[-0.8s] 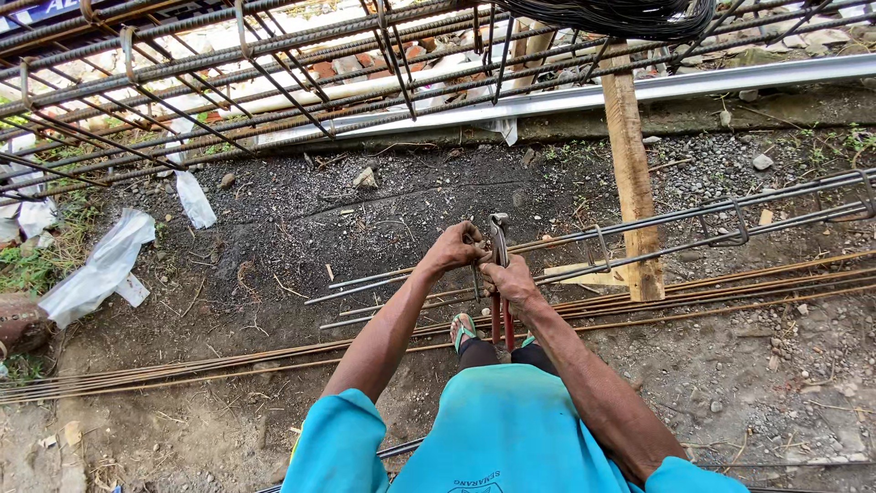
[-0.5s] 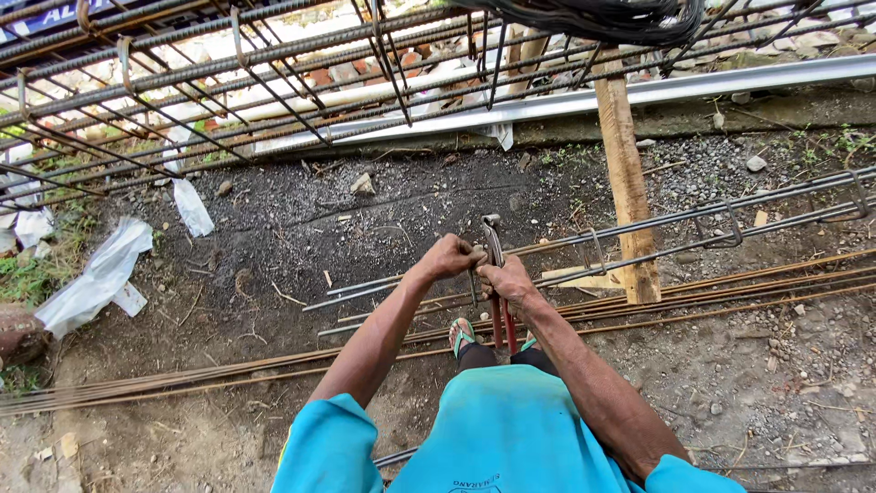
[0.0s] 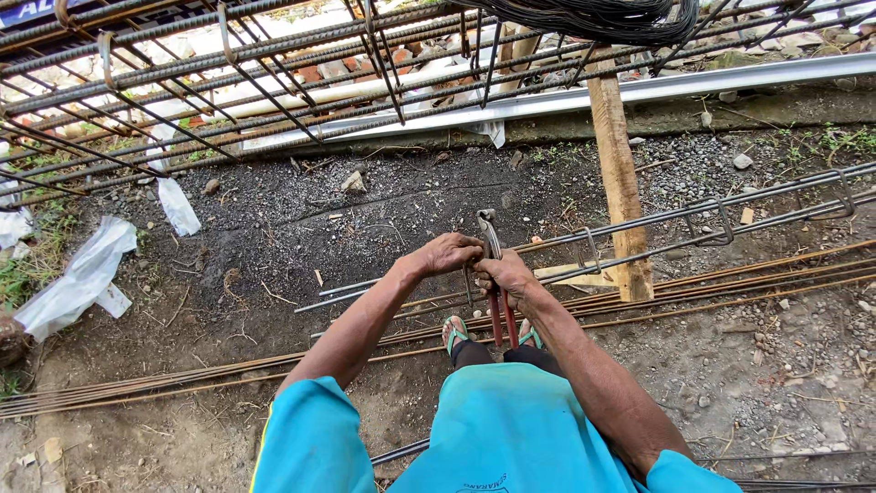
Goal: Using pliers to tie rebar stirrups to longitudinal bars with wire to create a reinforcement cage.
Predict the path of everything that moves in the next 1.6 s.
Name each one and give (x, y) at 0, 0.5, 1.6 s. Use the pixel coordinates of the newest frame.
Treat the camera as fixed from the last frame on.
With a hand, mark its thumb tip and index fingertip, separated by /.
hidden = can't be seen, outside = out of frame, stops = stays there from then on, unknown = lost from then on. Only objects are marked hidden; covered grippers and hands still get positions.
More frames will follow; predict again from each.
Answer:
left hand: (480, 259)/(475, 268) (458, 248)/(458, 254) (469, 268)/(456, 259)

